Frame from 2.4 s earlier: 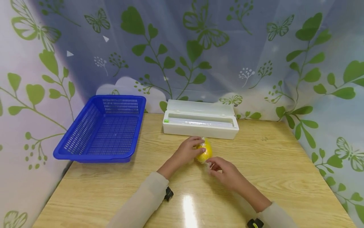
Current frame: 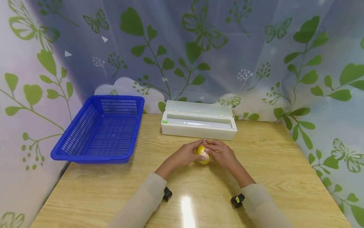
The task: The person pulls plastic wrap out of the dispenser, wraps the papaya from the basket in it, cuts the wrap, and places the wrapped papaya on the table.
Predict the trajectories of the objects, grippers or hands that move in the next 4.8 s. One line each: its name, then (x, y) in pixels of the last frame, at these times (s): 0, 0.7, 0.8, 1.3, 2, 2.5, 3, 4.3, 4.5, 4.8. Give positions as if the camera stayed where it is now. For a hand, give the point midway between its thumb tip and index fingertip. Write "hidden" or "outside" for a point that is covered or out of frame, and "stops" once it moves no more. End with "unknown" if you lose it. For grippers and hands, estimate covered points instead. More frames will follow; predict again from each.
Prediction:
yellow papaya in plastic wrap: (203, 154) (203, 154) (203, 154) (200, 152) (196, 152) (197, 154) (194, 156) (188, 156) stops
left hand: (204, 146) (204, 145) (204, 144) (199, 146) (190, 151) (189, 149) (190, 147) (185, 151) stops
right hand: (203, 145) (202, 144) (202, 144) (205, 145) (198, 149) (197, 152) (195, 148) (190, 152) stops

